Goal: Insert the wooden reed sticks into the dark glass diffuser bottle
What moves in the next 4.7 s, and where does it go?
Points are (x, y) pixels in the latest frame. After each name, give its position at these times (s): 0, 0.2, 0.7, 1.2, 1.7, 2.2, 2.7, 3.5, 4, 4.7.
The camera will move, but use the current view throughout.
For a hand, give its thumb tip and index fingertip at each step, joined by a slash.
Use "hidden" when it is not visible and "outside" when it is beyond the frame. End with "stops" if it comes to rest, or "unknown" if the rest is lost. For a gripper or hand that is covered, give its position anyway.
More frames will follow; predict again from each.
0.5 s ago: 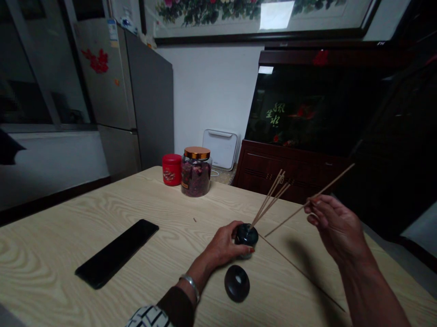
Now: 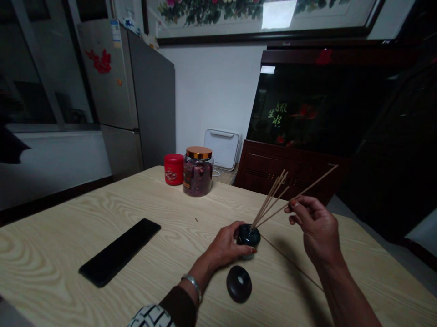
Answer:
dark glass diffuser bottle: (248, 237) (248, 237) (248, 237) (248, 237) (248, 237) (248, 237) (248, 238) (248, 235) (247, 216) (249, 220)
bunch of wooden reed sticks: (270, 200) (270, 200) (270, 200) (270, 200) (270, 200) (270, 200) (270, 200) (263, 196) (264, 181) (267, 179)
wooden reed stick: (296, 197) (282, 199) hidden hidden hidden hidden hidden hidden hidden hidden
wooden reed stick: (295, 265) (295, 265) (295, 265) (280, 249) (299, 212) (303, 196) (275, 200) hidden hidden hidden
left hand: (255, 253)/(250, 228) (255, 253)/(250, 228) (255, 253)/(250, 228) (255, 253)/(250, 228) (255, 253)/(250, 228) (255, 253)/(249, 228) (256, 253)/(250, 228) (252, 255)/(244, 219) (241, 239)/(241, 225) (254, 226)/(259, 196)
right hand: (292, 202)/(293, 202) (277, 205)/(279, 207) (275, 229)/(275, 233) (292, 256)/(288, 255) (299, 212)/(298, 207) (289, 204)/(290, 202) (266, 212)/(267, 215) (246, 238)/(248, 225) (250, 215)/(256, 208) (295, 225)/(280, 191)

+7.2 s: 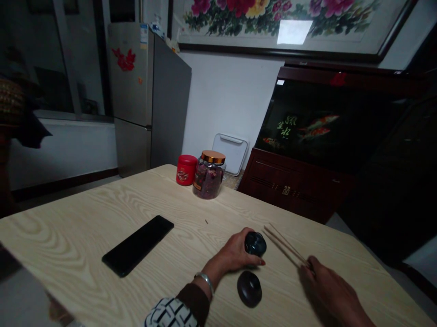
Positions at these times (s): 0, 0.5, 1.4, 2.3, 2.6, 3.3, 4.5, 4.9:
round dark bottle cap: (249, 289) (249, 289) (261, 227) (259, 230) (261, 230) (247, 243) (261, 230) (259, 232)
bunch of wooden reed sticks: (294, 252) (314, 285) stops
left hand: (264, 267)/(256, 236) (265, 266)/(257, 236) (265, 265)/(258, 234) (265, 265)/(257, 234) (265, 265)/(257, 235) (260, 256)/(262, 242) (264, 264)/(256, 235) (264, 265)/(257, 234)
right hand: (302, 264)/(305, 267) (268, 289)/(266, 275) (261, 232)/(267, 226) (265, 240)/(266, 216) (270, 240)/(273, 217) (243, 246)/(240, 229) (260, 231)/(266, 222) (254, 237)/(262, 215)

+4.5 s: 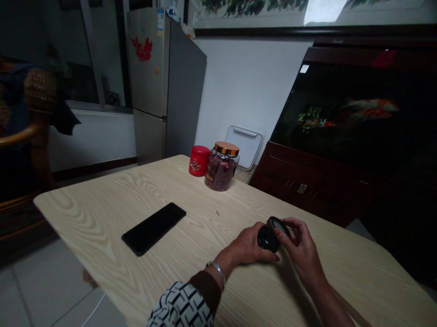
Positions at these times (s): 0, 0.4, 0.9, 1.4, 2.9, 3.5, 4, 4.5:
dark glass diffuser bottle: (267, 240) (267, 242) (268, 242) (267, 241) (281, 258) (281, 258) (281, 258) (273, 249)
round dark bottle cap: (278, 228) (276, 229) (275, 229) (275, 229) (290, 239) (290, 239) (290, 239) (280, 234)
left hand: (280, 263)/(271, 232) (279, 265)/(272, 231) (280, 264)/(272, 230) (280, 263)/(272, 231) (281, 220)/(256, 226) (271, 176)/(267, 211) (275, 196)/(264, 217) (283, 270)/(278, 238)
right hand: (278, 229)/(284, 220) (271, 234)/(279, 212) (293, 223)/(294, 208) (286, 233)/(287, 211) (334, 229)/(343, 262) (422, 214)/(402, 269) (358, 215)/(344, 255) (271, 234)/(281, 232)

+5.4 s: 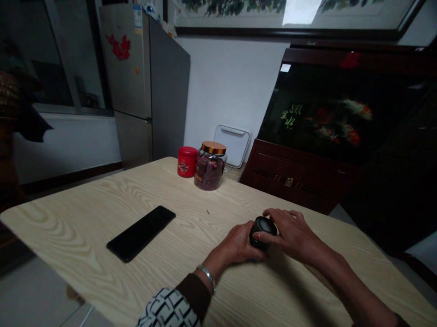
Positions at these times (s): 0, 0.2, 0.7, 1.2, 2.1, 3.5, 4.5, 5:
round dark bottle cap: (265, 227) (265, 228) (274, 217) (258, 284) (243, 278) stops
bunch of wooden reed sticks: (317, 272) (317, 272) (317, 272) (317, 272) (294, 251) (293, 258) stops
wooden reed stick: hidden hidden hidden hidden hidden (304, 234) (290, 197) (267, 198)
right hand: (262, 234)/(261, 217) (266, 242)/(256, 210) (278, 229)/(271, 207) (259, 298)/(265, 276) (302, 255)/(299, 258) (303, 232)/(302, 233) (280, 208)/(280, 209) (281, 229)/(286, 235)

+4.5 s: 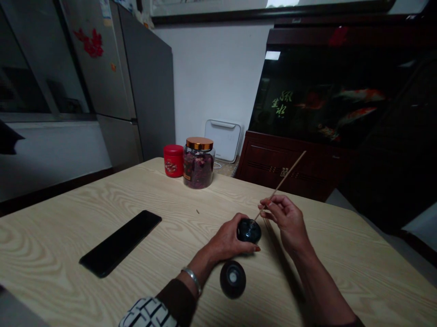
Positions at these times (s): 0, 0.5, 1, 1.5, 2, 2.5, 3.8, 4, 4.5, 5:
wooden reed stick: (278, 188) (254, 190) stops
wooden reed stick: hidden hidden hidden hidden (305, 199) (304, 190) (273, 196) stops
right hand: (267, 201)/(269, 202) (273, 222)/(279, 228) (277, 236)/(280, 240) (278, 234)/(283, 241) (301, 199)/(302, 201) (288, 199)/(289, 201) (275, 235)/(280, 240) (276, 235)/(280, 240) (276, 235)/(280, 241) (308, 199)/(306, 201)

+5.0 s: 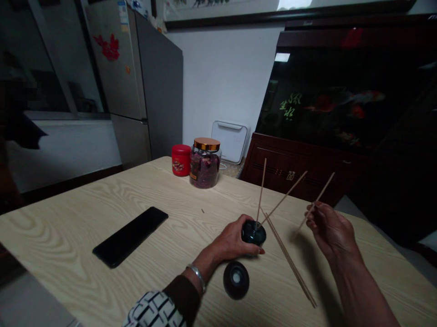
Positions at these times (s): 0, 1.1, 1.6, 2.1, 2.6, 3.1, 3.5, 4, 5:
wooden reed stick: (315, 203) (276, 191) stops
wooden reed stick: hidden hidden hidden (288, 249) (316, 194) (278, 201) stops
right hand: (316, 204)/(314, 206) (279, 220)/(281, 227) (282, 240)/(283, 243) (281, 230)/(282, 231) (307, 198)/(309, 197) (269, 210)/(270, 211) (279, 225)/(284, 232) (281, 241)/(279, 243) (299, 199)/(302, 197)

